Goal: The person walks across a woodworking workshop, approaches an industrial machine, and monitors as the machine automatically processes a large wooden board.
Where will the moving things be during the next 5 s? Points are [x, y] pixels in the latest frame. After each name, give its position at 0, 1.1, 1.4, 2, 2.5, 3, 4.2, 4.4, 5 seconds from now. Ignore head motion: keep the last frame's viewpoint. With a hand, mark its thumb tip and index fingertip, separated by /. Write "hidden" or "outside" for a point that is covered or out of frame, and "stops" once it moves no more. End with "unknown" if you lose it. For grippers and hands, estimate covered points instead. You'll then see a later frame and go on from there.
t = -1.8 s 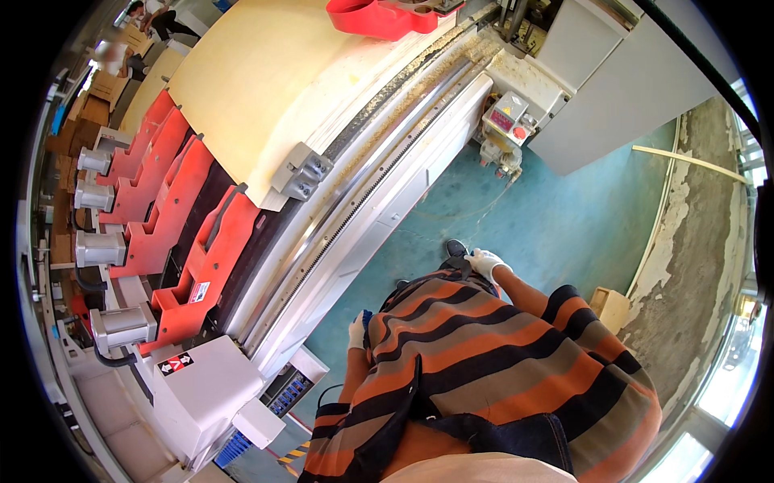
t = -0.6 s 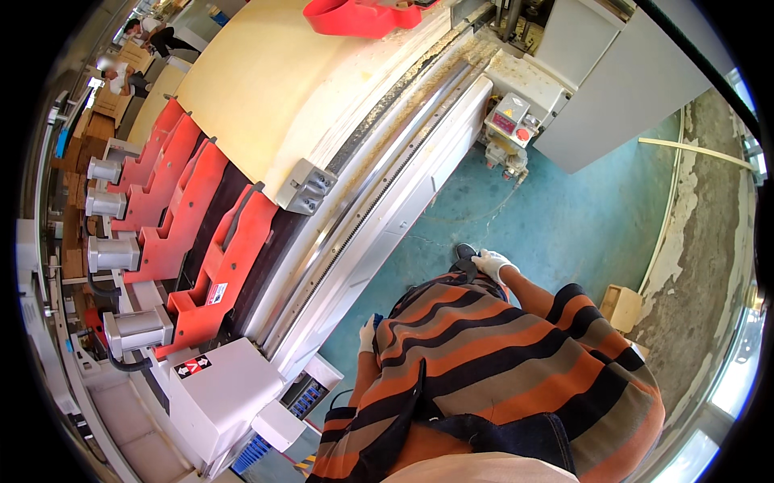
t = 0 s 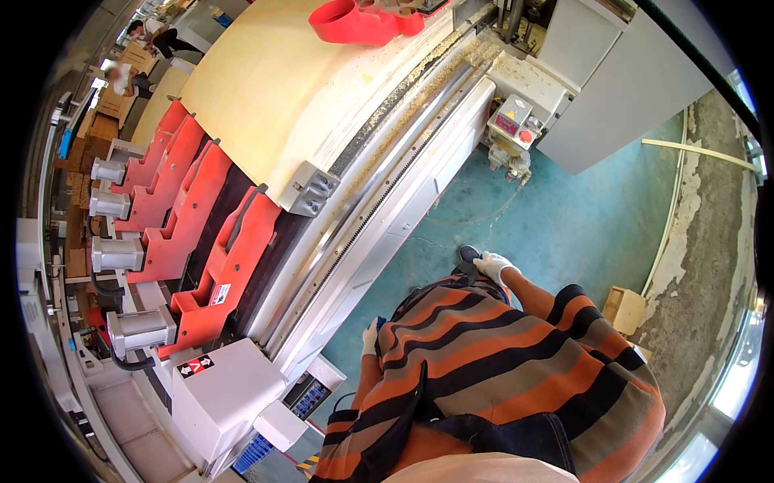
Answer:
left hand: [378, 318]/[385, 324] [381, 317]/[385, 322] [382, 317]/[385, 323] [383, 319]/[388, 325] [385, 323]/[389, 319] [386, 324]/[392, 323] [392, 321]/[395, 322] [397, 325]/[396, 322] [391, 330]/[398, 332]
right hand: [477, 262]/[484, 260] [481, 262]/[480, 260] [483, 263]/[480, 261] [479, 259]/[483, 258] [477, 258]/[485, 258] [478, 257]/[485, 256] [489, 266]/[482, 260] [489, 262]/[480, 257] [490, 251]/[479, 245]

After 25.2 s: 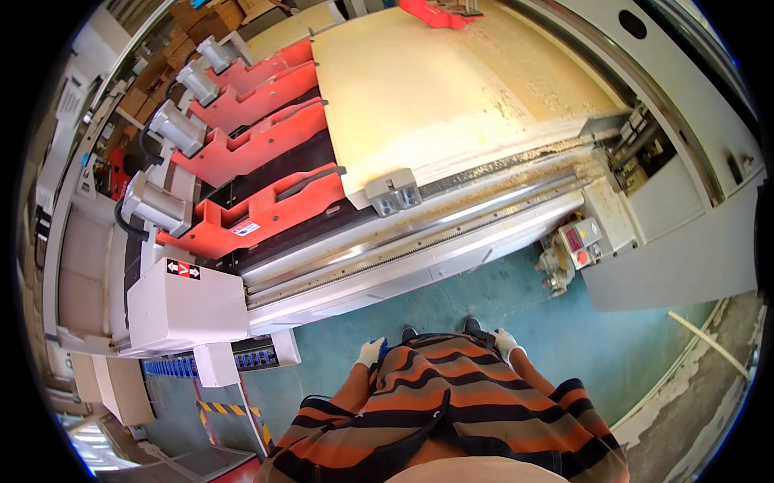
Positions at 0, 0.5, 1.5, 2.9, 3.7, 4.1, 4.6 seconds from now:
left hand: [386, 341]/[384, 343] [371, 305]/[378, 307] [422, 459]/[452, 427] [374, 342]/[374, 347] [379, 346]/[379, 349] [374, 345]/[377, 348] [381, 342]/[381, 345]

